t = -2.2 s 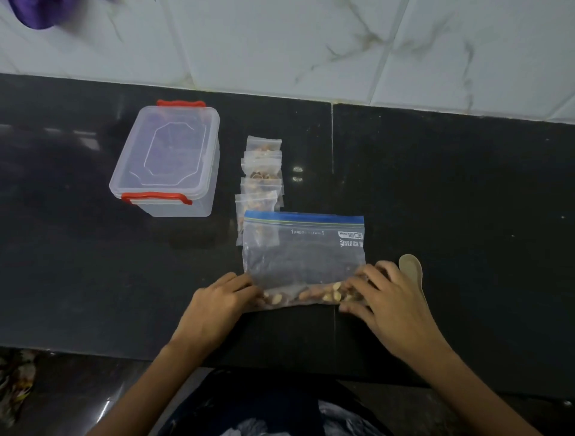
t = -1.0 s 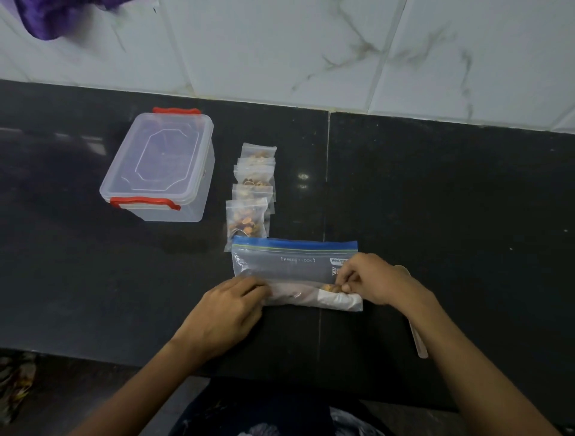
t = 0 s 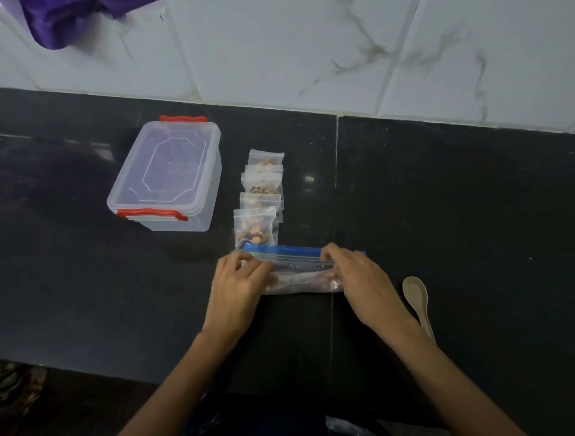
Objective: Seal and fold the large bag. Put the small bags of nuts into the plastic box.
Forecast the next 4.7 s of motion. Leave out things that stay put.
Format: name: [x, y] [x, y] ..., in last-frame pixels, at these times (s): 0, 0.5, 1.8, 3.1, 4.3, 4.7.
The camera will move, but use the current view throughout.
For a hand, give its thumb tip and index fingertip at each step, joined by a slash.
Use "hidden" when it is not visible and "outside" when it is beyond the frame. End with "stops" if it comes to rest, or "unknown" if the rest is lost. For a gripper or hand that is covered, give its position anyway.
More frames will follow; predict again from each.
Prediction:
large zip bag with blue seal: [301, 272] [305, 268] [319, 235] [306, 200] [301, 193] [301, 190]
left hand: [273, 290]/[272, 274] [268, 285]/[281, 263] [300, 313]/[309, 277] [306, 256]/[299, 216] [262, 251]/[251, 209] [168, 206]/[141, 165]
right hand: [330, 275]/[319, 261] [330, 296]/[336, 269] [309, 236]/[322, 203] [311, 211]/[301, 188] [289, 214]/[287, 190] [222, 175]/[229, 146]

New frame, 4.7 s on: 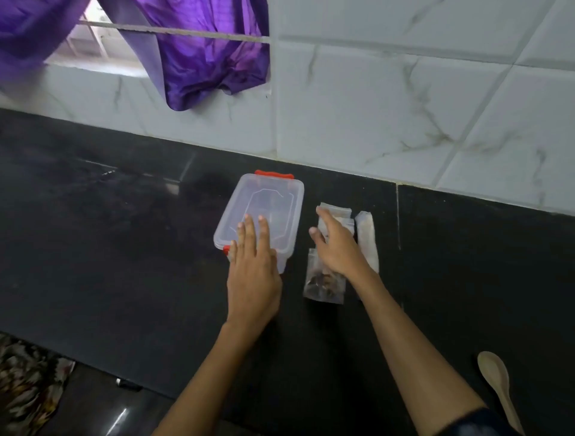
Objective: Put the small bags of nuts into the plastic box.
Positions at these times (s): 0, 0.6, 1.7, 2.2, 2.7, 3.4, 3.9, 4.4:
clear plastic box with red latches: [263, 230] [260, 228] [355, 333] [358, 348] [352, 347] [358, 347] stops
clear plastic box lid: [261, 213] [258, 215] [355, 328] [358, 345] [353, 343] [356, 343] [356, 343] [363, 346]
left hand: [271, 248]/[258, 212] [259, 243]/[215, 234] [288, 294]/[286, 268] [292, 310]/[293, 294] [280, 316]/[288, 318] [304, 318]/[289, 297] [301, 323]/[282, 318] [279, 320]/[293, 335]
right hand: [311, 227]/[317, 203] [284, 183]/[293, 169] [421, 355]/[435, 361] [420, 369]/[433, 377] [419, 373]/[433, 383] [454, 376]/[442, 388] [444, 368]/[431, 362] [447, 375]/[431, 362]

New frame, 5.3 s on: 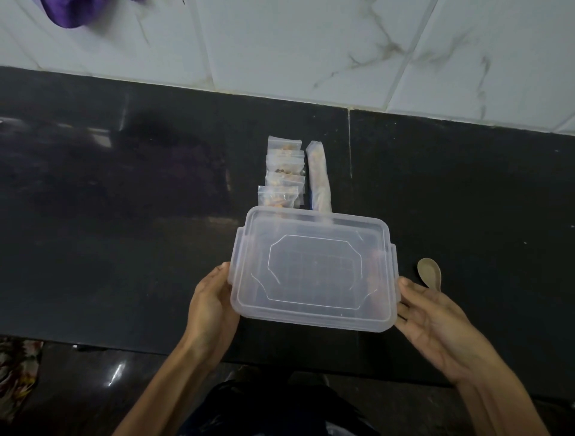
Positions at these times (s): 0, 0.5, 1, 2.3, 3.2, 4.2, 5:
large zip bag with blue seal: [319, 179] [319, 179] [319, 179] [319, 179] [320, 188] [339, 170] [307, 247]
clear plastic box lid: [314, 269] [320, 272] [239, 199] [175, 248] stops
left hand: [231, 262]/[255, 264] [229, 264]/[244, 261] [147, 275]/[154, 251] [141, 264]/[143, 270] [326, 200]/[313, 200] [305, 165]/[313, 151] [271, 288]/[283, 258]
right hand: [397, 283]/[375, 277] [403, 287]/[388, 283] [333, 150]/[330, 140] [238, 178]/[236, 169] [330, 172]/[317, 154] [373, 175]/[375, 160] [323, 257]/[320, 240]

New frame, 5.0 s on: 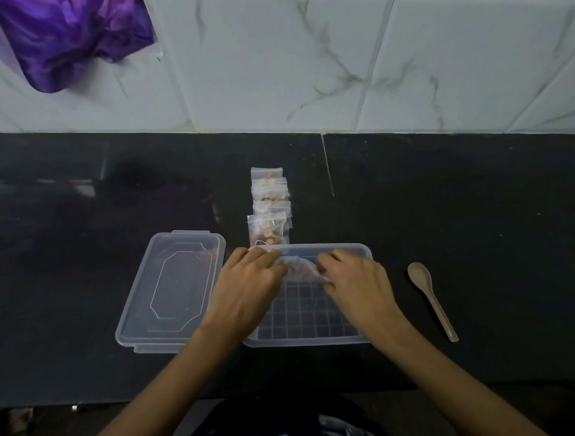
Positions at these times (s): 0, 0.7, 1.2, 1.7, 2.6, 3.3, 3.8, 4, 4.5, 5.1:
large zip bag with blue seal: [301, 269] [309, 280] [309, 286] [303, 273] stops
pair of small bags of nuts: [269, 228] [269, 228] [269, 228] [269, 228] [270, 236] [273, 227] [271, 205] [277, 209] [292, 303] [301, 313]
left hand: [272, 314]/[279, 282] [293, 284]/[295, 268] [301, 286]/[302, 265] [260, 255]/[269, 240] [260, 242]/[251, 239] [263, 221]/[256, 217] [259, 201]/[252, 194] [262, 208]/[262, 197] [276, 302]/[282, 305] [287, 302]/[280, 293]
right hand: [318, 276]/[312, 260] [329, 293]/[322, 273] [324, 301]/[323, 284] [341, 259]/[331, 254] [274, 239]/[285, 245] [277, 227]/[284, 223] [278, 203]/[278, 195] [293, 201]/[283, 195] [307, 296]/[295, 287] [298, 300]/[303, 302]

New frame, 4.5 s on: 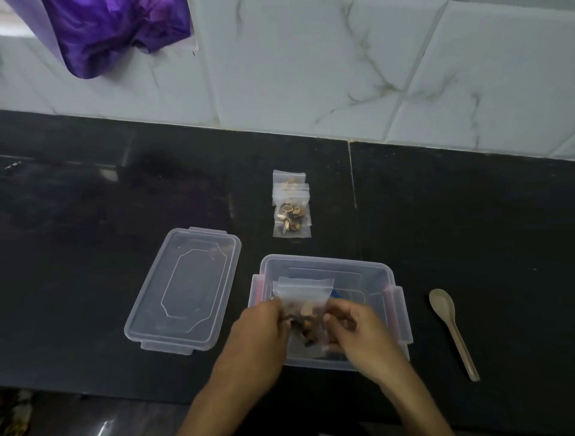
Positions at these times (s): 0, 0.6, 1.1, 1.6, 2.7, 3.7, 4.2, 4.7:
pair of small bags of nuts: [305, 317] [312, 327] [310, 327] [307, 329] [298, 335] stops
small bag of nuts: [292, 214] [292, 214] [292, 214] [292, 214] [294, 210] [307, 204] [338, 310] [335, 318]
left hand: [289, 316]/[295, 320] [301, 316]/[294, 306] [295, 314]/[291, 308] [300, 320]/[291, 306] [286, 204]/[281, 206] [299, 193]/[304, 197] [329, 300]/[326, 294] [325, 312]/[322, 314]
right hand: [323, 313]/[310, 303] [311, 315]/[315, 316] [321, 312]/[322, 315] [320, 296]/[322, 302] [306, 208]/[305, 214] [323, 208]/[323, 197] [351, 322]/[349, 310] [346, 328]/[356, 295]

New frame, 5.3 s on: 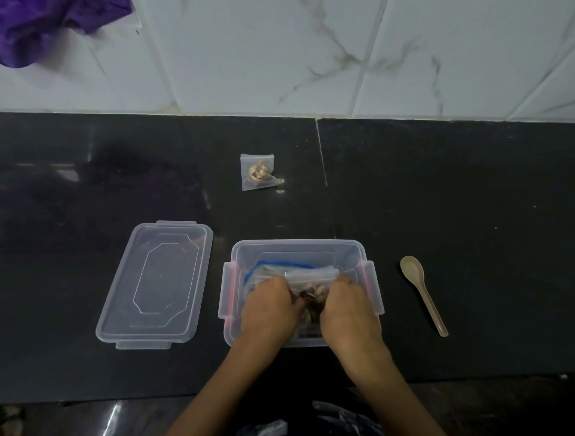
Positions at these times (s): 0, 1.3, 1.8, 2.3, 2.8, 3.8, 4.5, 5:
small bag of pale nuts: [259, 172] [259, 172] [260, 173] [261, 185] [262, 154] [299, 297] [295, 307] [283, 316]
left hand: [306, 289]/[295, 293] [279, 254]/[277, 254] [235, 170]/[234, 167] [253, 167]/[245, 168] [243, 137]/[240, 125] [279, 279]/[305, 264] [284, 302]/[290, 276] [215, 274]/[206, 248]
right hand: [321, 296]/[328, 284] [319, 253]/[323, 243] [268, 159]/[271, 152] [264, 164]/[271, 158] [263, 144]/[271, 121] [308, 295]/[310, 295] [318, 295]/[324, 287] [253, 249]/[254, 244]

